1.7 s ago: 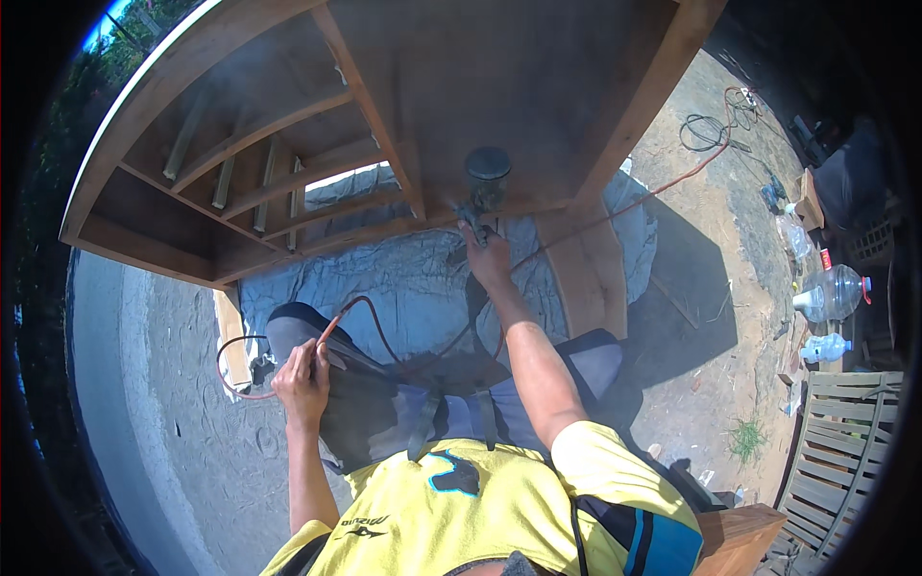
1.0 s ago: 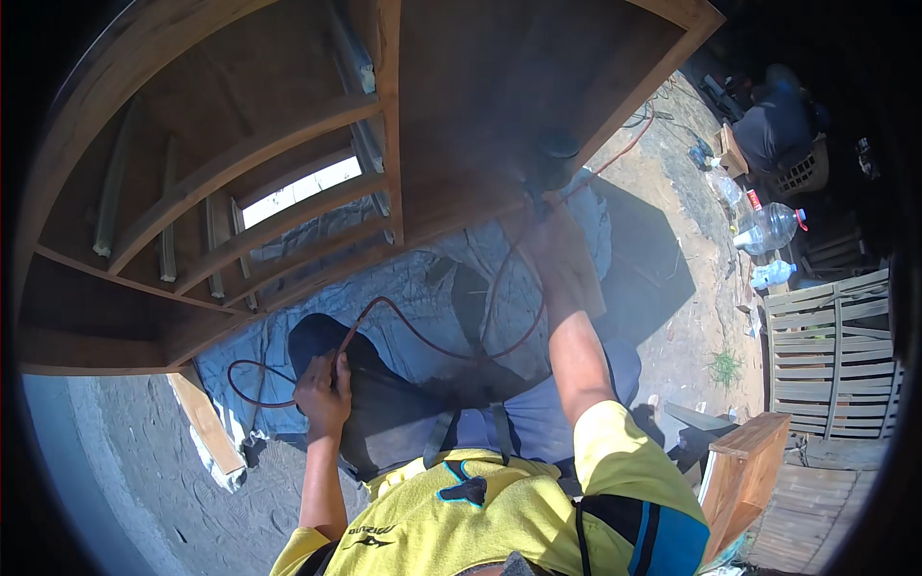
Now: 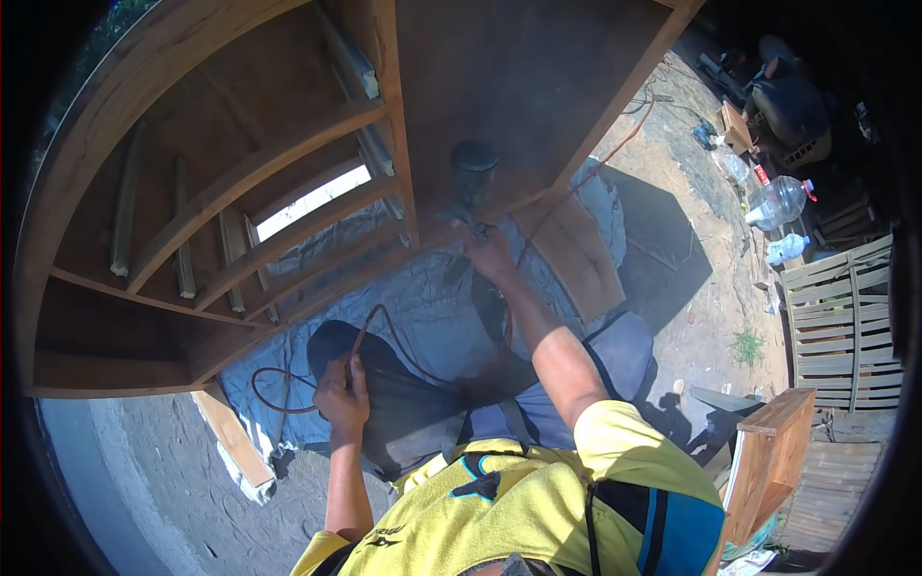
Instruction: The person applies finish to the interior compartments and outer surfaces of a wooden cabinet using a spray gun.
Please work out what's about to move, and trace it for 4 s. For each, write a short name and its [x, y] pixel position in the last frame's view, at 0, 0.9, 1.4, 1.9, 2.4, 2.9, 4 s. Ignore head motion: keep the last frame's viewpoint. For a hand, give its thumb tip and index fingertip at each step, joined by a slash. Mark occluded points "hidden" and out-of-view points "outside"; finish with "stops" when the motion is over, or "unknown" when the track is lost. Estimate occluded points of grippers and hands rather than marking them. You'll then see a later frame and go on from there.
spray gun with paint cup: [471, 184] [551, 164] [570, 142] [496, 160] [476, 171] [506, 156] [455, 166]
red air hose: [380, 307] [400, 300] [413, 286] [403, 297] [411, 350] [202, 424] [212, 450]
left hand: [354, 359]/[351, 357] [355, 357]/[352, 356] [362, 355]/[359, 354] [372, 350]/[365, 346] [351, 401]/[350, 384] [330, 453]/[326, 438] [335, 472]/[331, 462]
right hand: [455, 225]/[463, 230] [533, 196]/[547, 198] [548, 163]/[559, 172] [477, 195]/[487, 190] [462, 202]/[463, 216] [487, 170]/[492, 176] [436, 200]/[442, 191]

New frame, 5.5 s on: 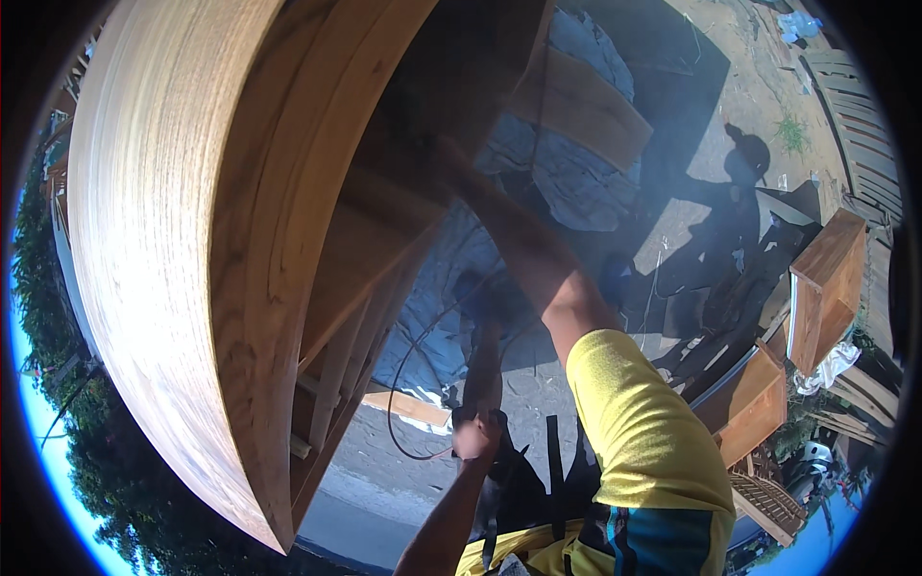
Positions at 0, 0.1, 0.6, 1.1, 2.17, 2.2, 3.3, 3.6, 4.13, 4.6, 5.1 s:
spray gun with paint cup: [406, 108] [472, 69] [451, 28] [416, 73] [444, 136] [444, 133] [524, 137] [552, 137] [581, 89] [555, 175] [536, 223]
red air hose: [413, 456] [429, 436] [416, 447] [423, 446] [431, 455] [433, 454] [419, 432] [426, 442] [434, 455] [439, 452] [439, 472]
left hand: [497, 413]/[491, 405] [507, 406]/[501, 398] [494, 411]/[489, 401] [500, 409]/[495, 401] [510, 410]/[498, 397] [511, 409]/[499, 396] [495, 404]/[492, 407] [506, 415]/[501, 404] [502, 420]/[496, 409] [510, 420]/[503, 408] [493, 440]/[491, 434]
right hand: [428, 136]/[415, 134] [458, 96]/[442, 92] [441, 62]/[452, 58] [417, 106]/[424, 107] [458, 191]/[462, 176] [459, 188]/[465, 174] [515, 196]/[509, 177] [539, 189]/[543, 179] [563, 136]/[575, 128] [539, 222]/[548, 222] [523, 295]/[538, 296]

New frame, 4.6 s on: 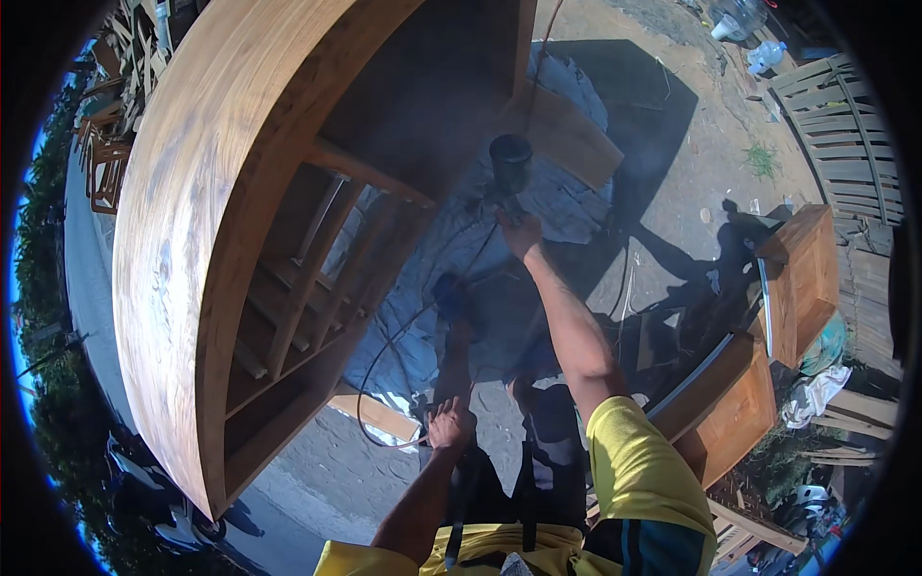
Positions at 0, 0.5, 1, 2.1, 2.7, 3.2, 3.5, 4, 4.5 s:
spray gun with paint cup: [509, 173] [486, 190] [482, 198] [482, 222] [634, 47] outside hidden hidden hidden
red air hose: [389, 445] [387, 463] [425, 381] [435, 419] [475, 410] [553, 335] [578, 278] [554, 223] [601, 145]
left hand: [466, 415]/[459, 403] [447, 432]/[445, 427] [416, 472]/[416, 471] [396, 490]/[399, 488] [394, 504]/[396, 499] [440, 488]/[443, 483] [473, 443]/[474, 438] [526, 339]/[519, 342] [625, 197]/[616, 213]
right hand: [493, 210]/[503, 216] [473, 249]/[489, 262] [458, 265]/[466, 261] [441, 321]/[465, 312] [520, 175]/[534, 214] outside/[649, 16] outside/[675, 3] [797, 45]/[776, 58] outside

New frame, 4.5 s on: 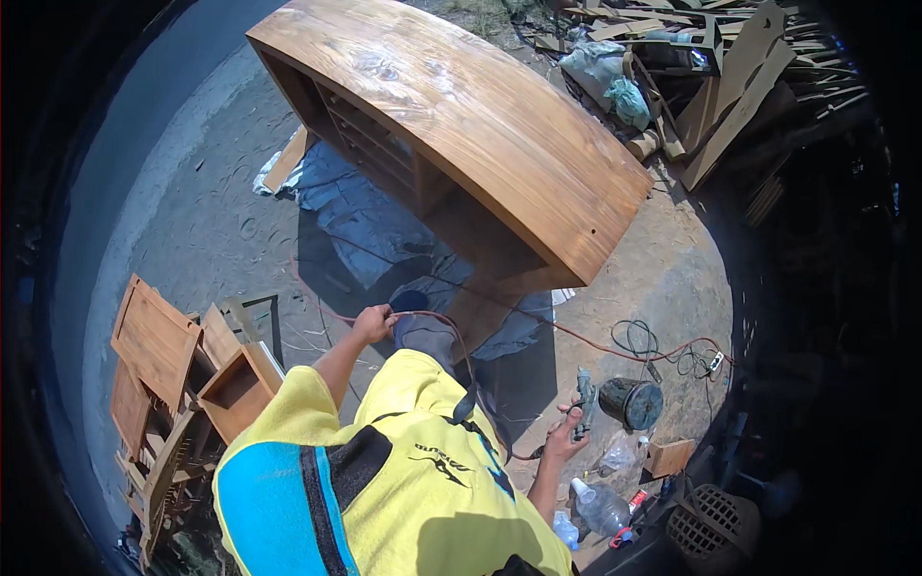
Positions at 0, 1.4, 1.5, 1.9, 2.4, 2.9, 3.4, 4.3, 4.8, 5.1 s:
spray gun with paint cup: [617, 400] [568, 323] [558, 323] [598, 283] [479, 251] [512, 184] [533, 149] [513, 184] [529, 169] [539, 167]
red air hose: [432, 314] [465, 405] [485, 406] [519, 393] [440, 365] [434, 298] [436, 269] [436, 295] [435, 289] [441, 276]
left hand: [398, 321]/[390, 316] [413, 473]/[413, 451] [454, 437]/[447, 403] [470, 414]/[462, 413] [397, 389]/[393, 394] [403, 330]/[398, 332] [414, 310]/[410, 308] [406, 313]/[402, 311] [408, 309]/[403, 306] [415, 303]/[411, 299]
right hand: [577, 410]/[573, 403] [537, 365]/[536, 357] [530, 369]/[525, 358] [563, 333]/[551, 327] [470, 282]/[473, 286] [490, 193]/[492, 194] [519, 150]/[513, 146] [493, 191]/[492, 192] [504, 180]/[502, 179] [525, 168]/[518, 169]

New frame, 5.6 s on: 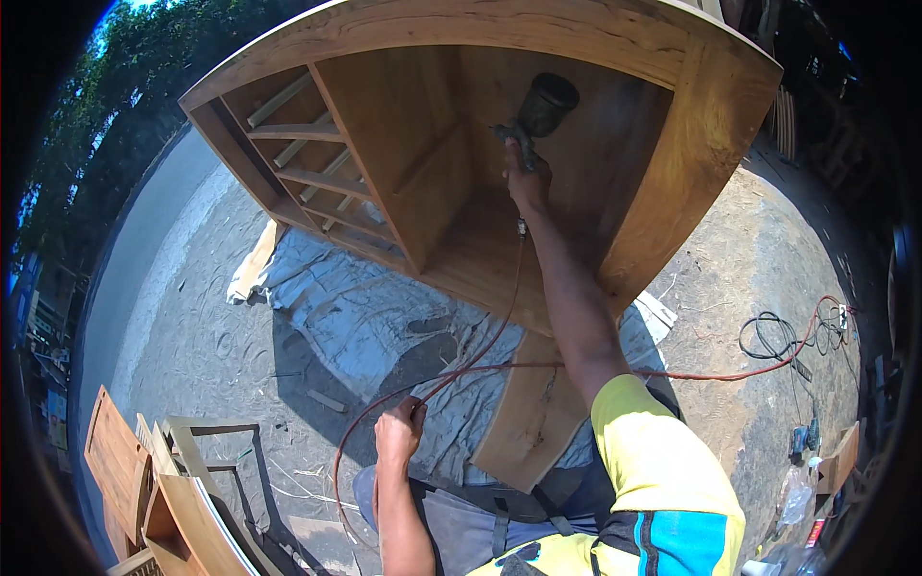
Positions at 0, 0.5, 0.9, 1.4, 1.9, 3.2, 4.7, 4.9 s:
spray gun with paint cup: [539, 115] [524, 180] [506, 182] [527, 145] [529, 71] [513, 192] [481, 161] [507, 142]
red air hose: [468, 364] [465, 389] [459, 401] [470, 385] [458, 351] [476, 405] [479, 394] [477, 388]
left hand: [424, 407]/[418, 403] [415, 417]/[409, 415] [408, 425]/[403, 419] [421, 411]/[417, 407] [426, 410]/[420, 407] [424, 423]/[419, 420] [426, 415]/[421, 412] [424, 415]/[419, 413]
right hand: [507, 141]/[504, 158] [501, 203]/[501, 208] [485, 210]/[492, 218] [504, 175]/[506, 185] [510, 79]/[500, 95] [497, 221]/[502, 228] [458, 210]/[474, 230] [478, 184]/[487, 196]

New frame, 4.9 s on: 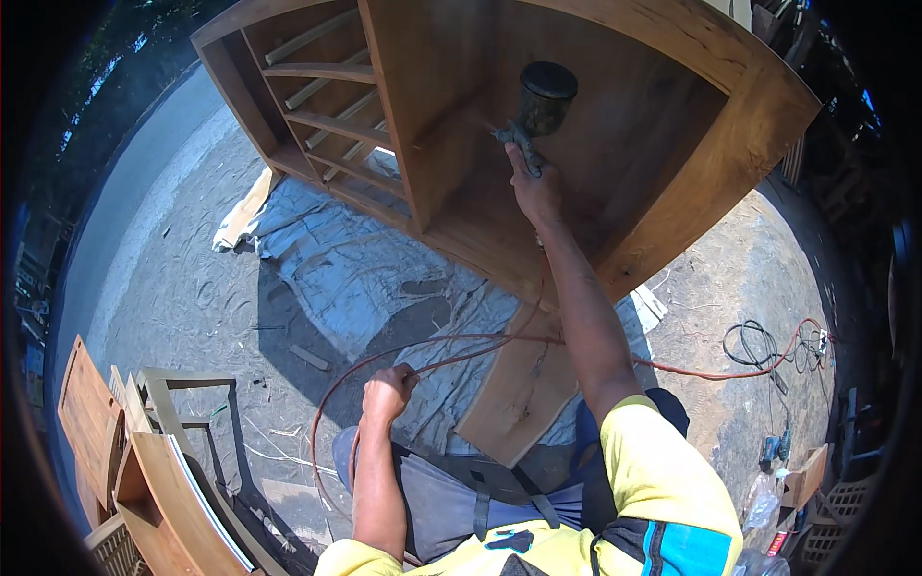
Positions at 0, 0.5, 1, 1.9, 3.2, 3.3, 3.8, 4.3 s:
spray gun with paint cup: [539, 112] [487, 121] [489, 144] [542, 142] [535, 181] [534, 176] [544, 162] [495, 209]
red air hose: [473, 354] [468, 360] [463, 367] [453, 360] [451, 365] [453, 367] [471, 352] [482, 365]
left hand: [416, 378]/[410, 376] [413, 375]/[408, 372] [404, 378]/[398, 376] [397, 384]/[392, 379] [383, 372]/[376, 367] [382, 375]/[373, 371] [402, 363]/[395, 362] [416, 352]/[407, 352]
right hand: [506, 148]/[510, 162] [464, 170]/[475, 184] [454, 200]/[471, 210] [510, 176]/[512, 187] [508, 205]/[505, 214] [510, 203]/[510, 214] [518, 189]/[515, 193] [486, 249]/[490, 261]

